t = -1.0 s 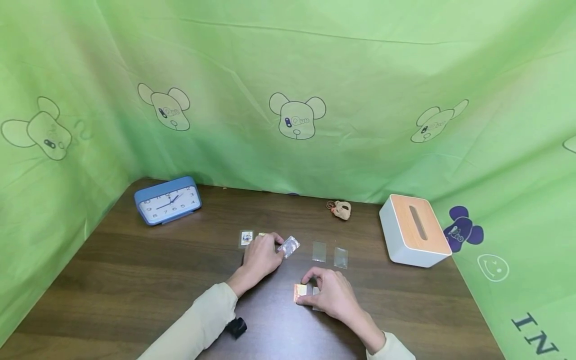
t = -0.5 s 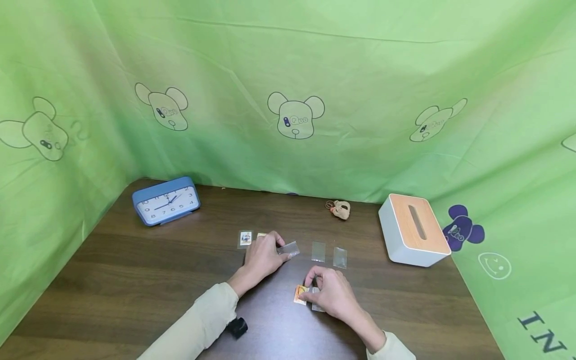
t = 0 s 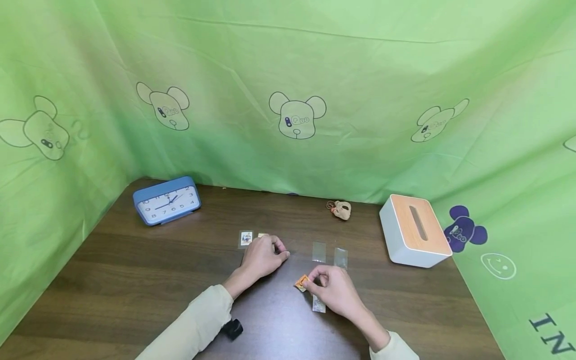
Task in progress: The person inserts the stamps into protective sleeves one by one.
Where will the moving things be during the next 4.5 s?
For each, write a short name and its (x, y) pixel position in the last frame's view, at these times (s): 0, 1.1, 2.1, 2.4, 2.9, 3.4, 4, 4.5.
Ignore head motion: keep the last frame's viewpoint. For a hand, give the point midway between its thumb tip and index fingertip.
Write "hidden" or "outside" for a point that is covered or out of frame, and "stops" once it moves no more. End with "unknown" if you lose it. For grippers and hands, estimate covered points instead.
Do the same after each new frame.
orange stamp: (302, 283) (314, 257) (316, 244) stops
clear plastic sleeve: (284, 251) (294, 250) (298, 248) stops
left hand: (289, 255) (296, 257) (300, 256) stops
right hand: (310, 287) (319, 261) (322, 248) stops

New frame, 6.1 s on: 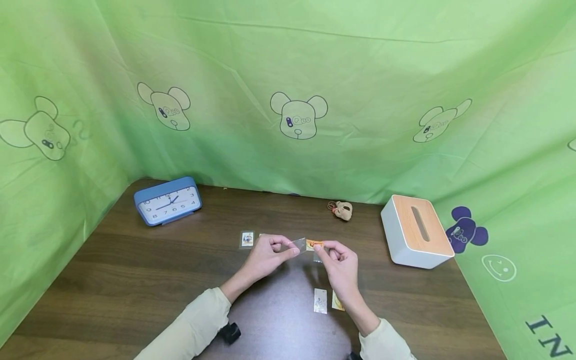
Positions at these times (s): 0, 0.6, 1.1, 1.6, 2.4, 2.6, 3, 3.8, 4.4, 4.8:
orange stamp: (314, 245) (314, 245) (315, 245) (315, 246) (313, 248) (313, 248) (312, 249) (312, 248) (307, 249) (304, 251)

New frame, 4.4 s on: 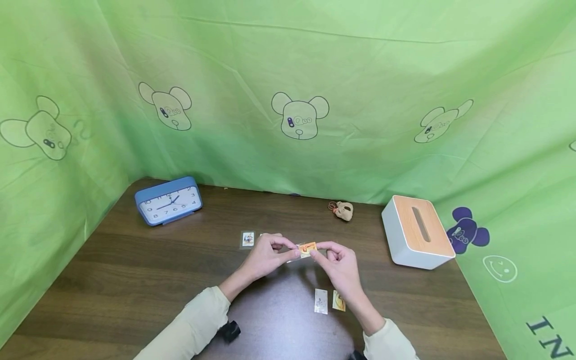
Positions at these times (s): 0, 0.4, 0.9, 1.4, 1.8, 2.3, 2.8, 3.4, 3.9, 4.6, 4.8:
orange stamp: (308, 249) (304, 252) (304, 251) (301, 252) (300, 255) (302, 259) (299, 264) (288, 249) (283, 243) stops
clear plastic sleeve: (299, 250) (300, 253) (300, 252) (299, 253) (299, 256) (300, 261) (298, 265) (288, 250) (283, 245) stops
left hand: (303, 256) (304, 257) (305, 256) (306, 258) (306, 258) (302, 257) (300, 262) (287, 248) (280, 243) (285, 245) (290, 246)
right hand: (316, 253) (316, 256) (317, 256) (313, 258) (312, 261) (313, 262) (311, 264) (320, 262) (325, 269) (327, 284) (325, 293)

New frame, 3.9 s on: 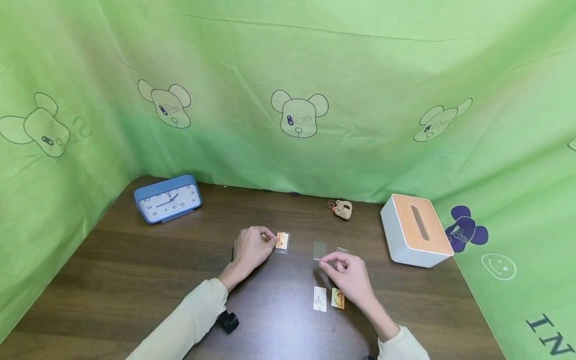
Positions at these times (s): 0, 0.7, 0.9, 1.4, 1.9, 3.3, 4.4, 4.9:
white stamp: (320, 299) (320, 299) (320, 299) (321, 298) (322, 292) (331, 272) (326, 261) (325, 256)
clear plastic sleeve: (320, 250) (320, 250) (320, 250) (320, 250) (320, 250) (306, 253) stops
left hand: (279, 241) (284, 243) (289, 244) (298, 250) (312, 254) (308, 254) (305, 257) (305, 259)
right hand: (324, 267) (325, 282) (324, 291) (326, 299) (329, 295) (337, 276) (333, 266) (330, 260)

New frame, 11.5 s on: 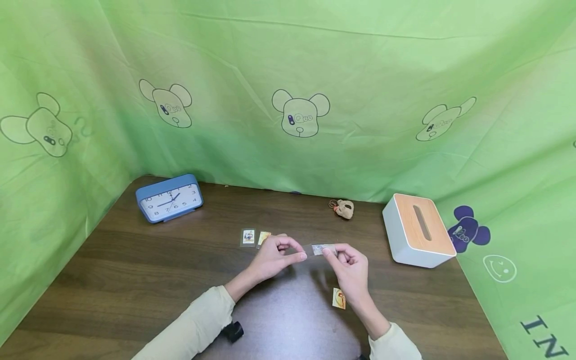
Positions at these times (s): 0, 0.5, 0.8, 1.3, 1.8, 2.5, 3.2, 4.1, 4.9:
white stamp: (322, 250) (321, 251) (318, 253) (313, 248) (314, 249) (310, 251) (307, 253) (312, 247) (308, 246)

